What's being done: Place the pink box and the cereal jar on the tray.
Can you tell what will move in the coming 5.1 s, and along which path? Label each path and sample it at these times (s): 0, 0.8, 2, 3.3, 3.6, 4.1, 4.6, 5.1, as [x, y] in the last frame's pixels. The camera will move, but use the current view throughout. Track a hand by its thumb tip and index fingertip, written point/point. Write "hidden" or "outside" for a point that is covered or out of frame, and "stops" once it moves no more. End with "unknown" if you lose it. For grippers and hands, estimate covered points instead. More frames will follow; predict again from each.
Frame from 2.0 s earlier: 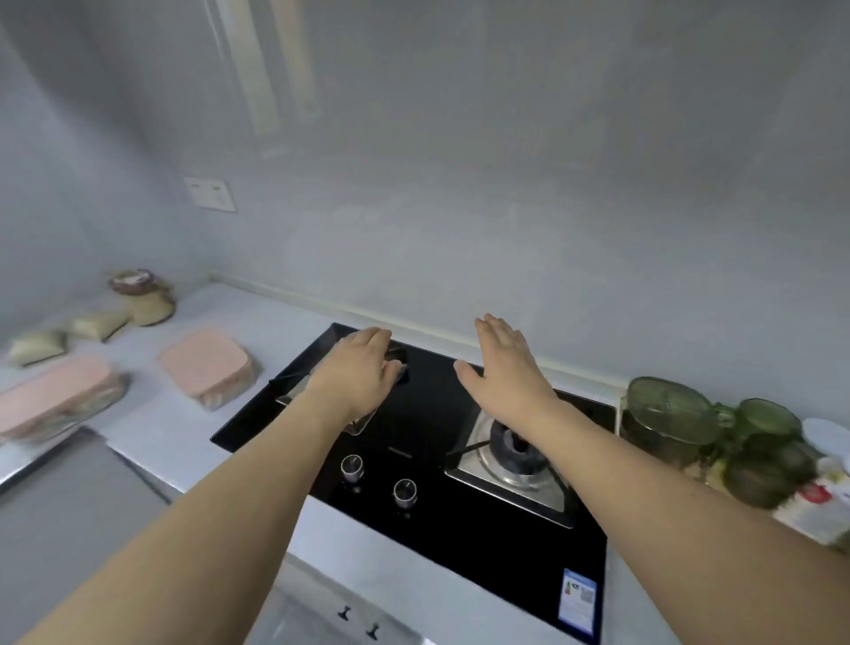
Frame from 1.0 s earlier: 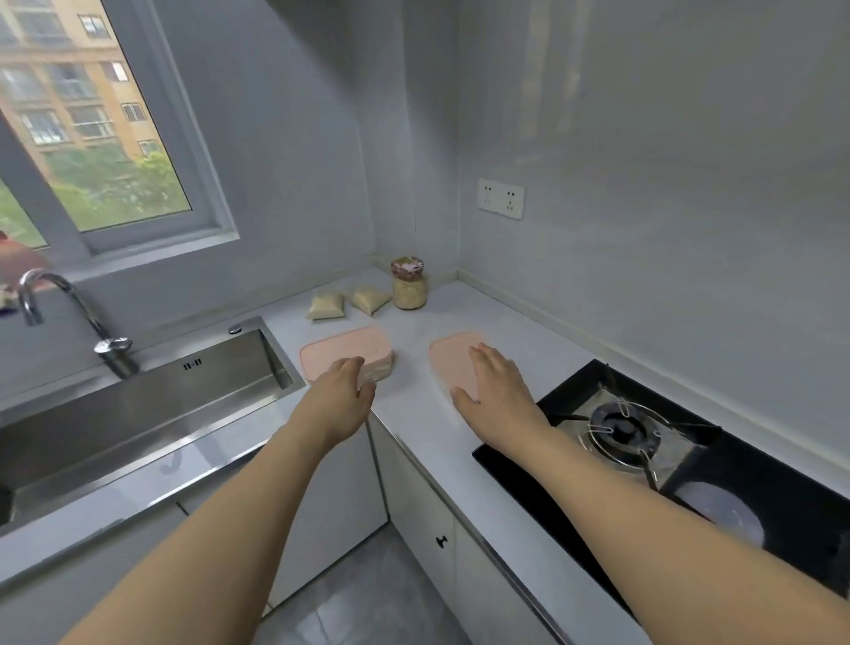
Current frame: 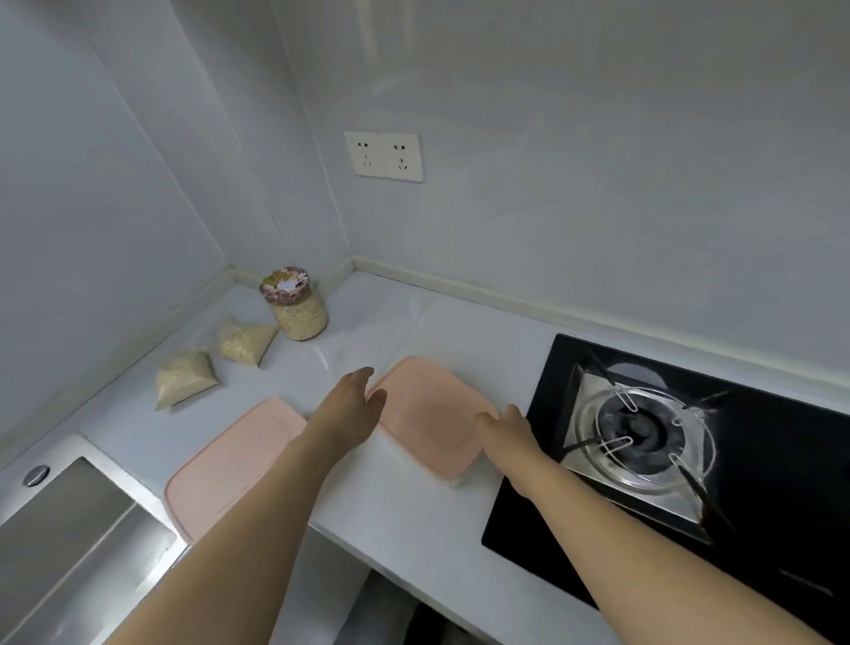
clear box with pink lid: [432, 416] [431, 418] outside hidden hidden hidden outside outside
left hand: [381, 387]/[368, 364] [405, 367]/[400, 374] outside unknown
right hand: [483, 415]/[501, 411] [471, 428]/[491, 449] outside unknown

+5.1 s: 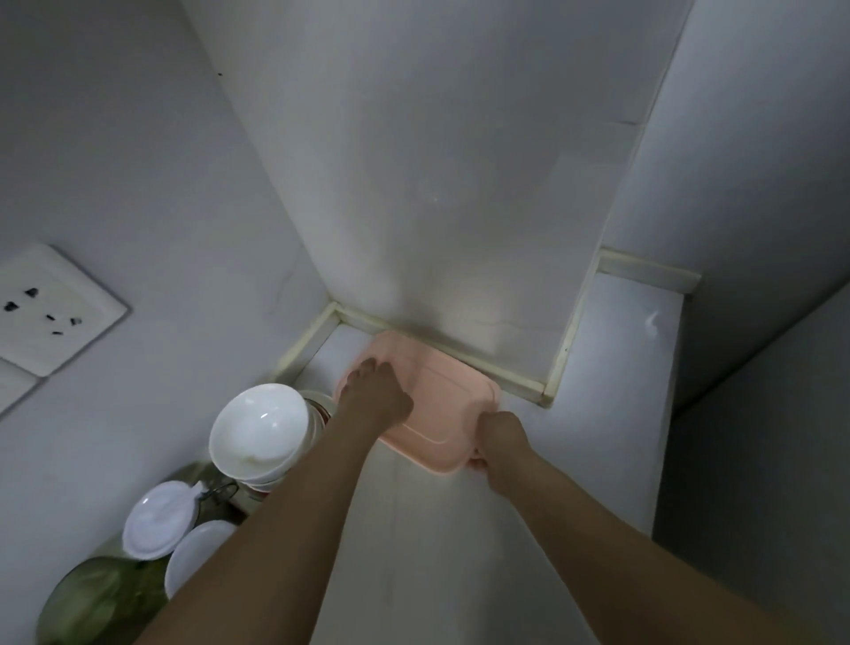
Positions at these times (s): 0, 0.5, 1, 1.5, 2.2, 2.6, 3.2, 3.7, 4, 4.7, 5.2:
clear box with pink lid: [422, 400] [384, 366] [362, 355] [359, 356] [367, 370] stops
left hand: [399, 395]/[382, 364] [369, 382]/[366, 357] [352, 367]/[348, 360] [359, 350]/[352, 349] [301, 432]/[281, 374] outside unknown
right hand: [484, 428]/[473, 423] [441, 377]/[429, 379] [413, 363]/[404, 363] [429, 366]/[428, 383] [425, 435]/[447, 376] outside/[224, 605] unknown

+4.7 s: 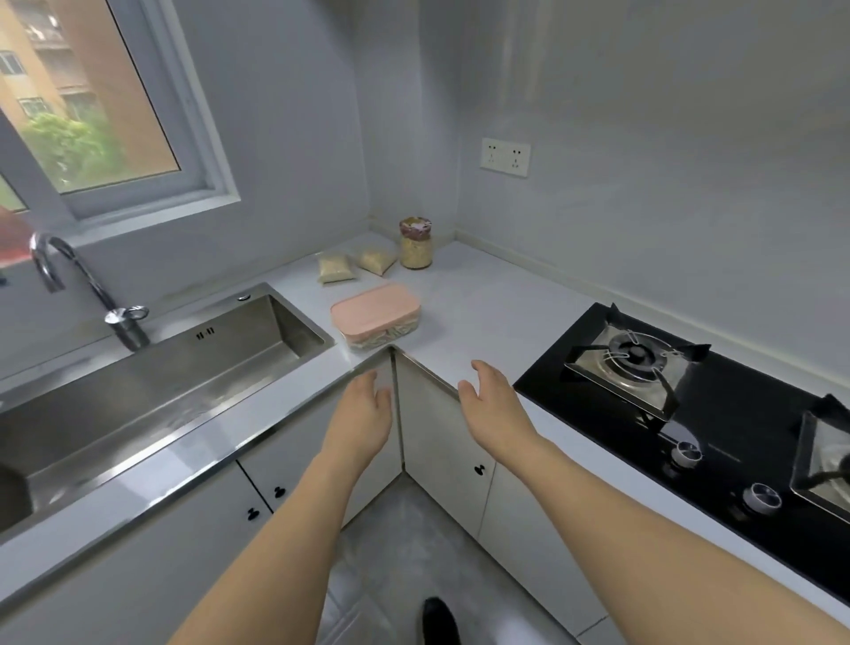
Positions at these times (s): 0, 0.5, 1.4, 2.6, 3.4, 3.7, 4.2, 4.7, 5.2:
clear box with pink lid: [377, 315] [377, 315] [378, 304] [456, 297] [736, 476] outside outside outside hidden
left hand: [381, 384]/[371, 367] [343, 321]/[334, 315] [360, 302]/[337, 296] [437, 274]/[437, 264] [726, 423]/[735, 397] outside outside outside unknown
right hand: [467, 377]/[474, 356] [424, 316]/[432, 307] [411, 291]/[412, 293] [481, 312]/[481, 312] [823, 591]/[817, 571] outside outside unknown

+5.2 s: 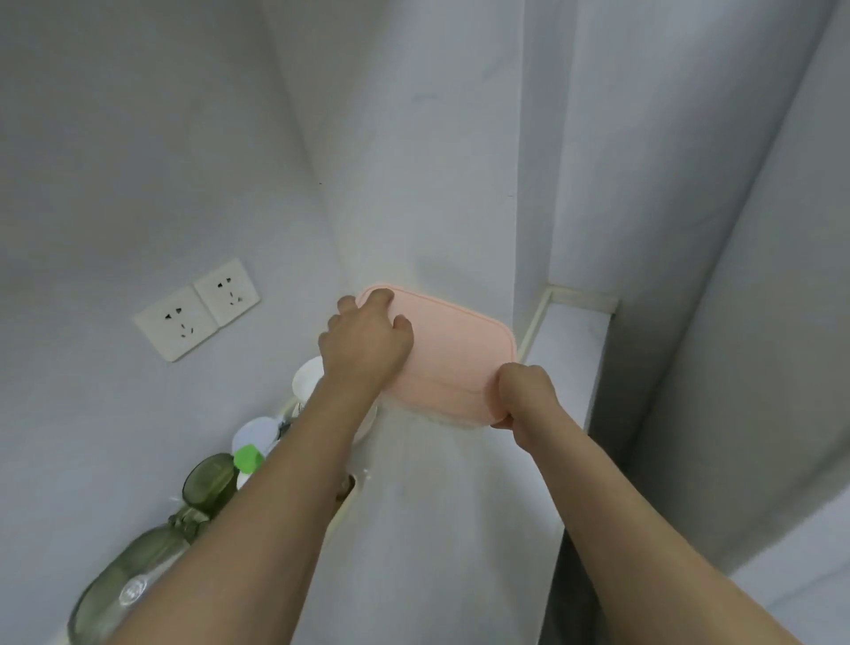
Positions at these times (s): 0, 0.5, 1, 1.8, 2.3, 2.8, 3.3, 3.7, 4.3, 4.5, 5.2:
clear box with pink lid: [437, 355] [400, 321] [388, 320] [381, 324] [380, 326] [379, 323] [377, 332] [377, 332] [377, 332] [377, 332] hidden
left hand: [393, 315]/[385, 290] [372, 295]/[360, 265] [383, 304]/[358, 287] [382, 313]/[362, 299] [381, 314]/[362, 299] [381, 312]/[364, 299] [363, 302]/[345, 277] [255, 323]/[229, 287] outside unknown
right hand: [507, 389]/[497, 381] [445, 348]/[441, 344] [424, 343]/[417, 344] [409, 338]/[415, 341] [408, 339]/[417, 348] [415, 334]/[420, 345] [407, 303]/[413, 293] [332, 314]/[340, 282] outside unknown

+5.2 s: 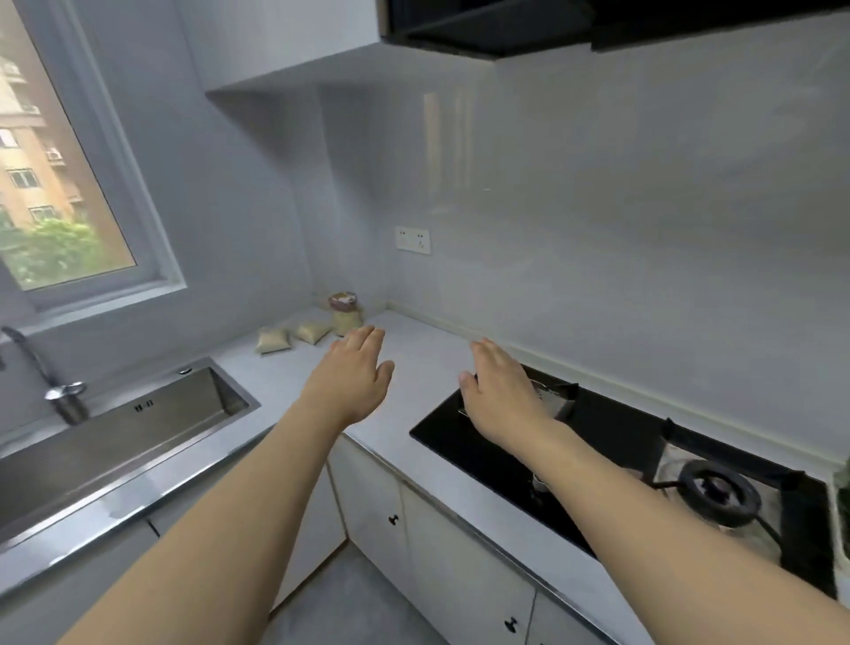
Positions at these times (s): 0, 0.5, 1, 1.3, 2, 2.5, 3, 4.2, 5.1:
cereal jar with cartoon lid: [345, 313] [345, 313] [345, 313] [345, 313] [345, 313] [345, 313] [347, 308] [386, 272] [543, 341]
left hand: [387, 357]/[379, 329] [271, 351]/[269, 325] [280, 312]/[273, 294] [296, 291]/[285, 276] [318, 282]/[310, 268] [331, 303]/[324, 291] [340, 309]/[337, 298] [375, 270]/[388, 260] [529, 338]/[568, 314]
right hand: [463, 368]/[475, 337] [336, 349]/[352, 325] [321, 306]/[330, 294] [334, 288]/[341, 279] [352, 283]/[361, 272] [355, 302]/[362, 289] [351, 314]/[359, 303] [384, 281]/[393, 268] [526, 338]/[585, 324]

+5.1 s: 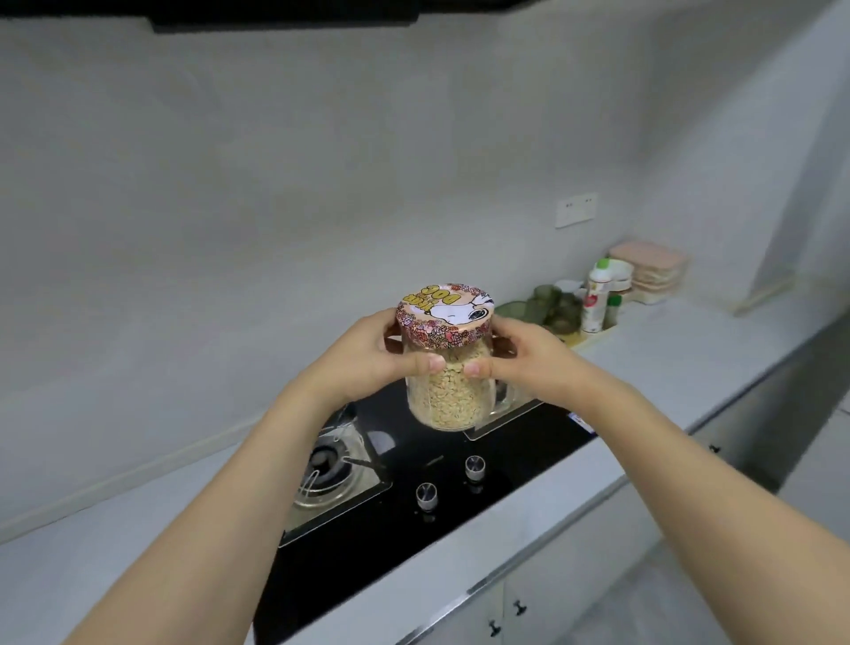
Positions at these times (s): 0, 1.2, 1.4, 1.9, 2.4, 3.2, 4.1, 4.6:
cereal jar with cartoon lid: [448, 358] [707, 237] [719, 240] [713, 261] [699, 285] stops
left hand: [449, 363]/[437, 317] [702, 238]/[707, 216] [711, 246]/[716, 225] [710, 268]/[709, 248] [696, 290]/[693, 273] [694, 289]/[688, 270] [653, 229]/[641, 221] [568, 230]/[548, 222]
right hand: [456, 364]/[456, 316] [718, 245]/[719, 224] [727, 249]/[729, 228] [720, 269]/[720, 255] [707, 292]/[708, 282] [706, 287]/[710, 277] [695, 225]/[700, 216] [606, 215]/[602, 201]

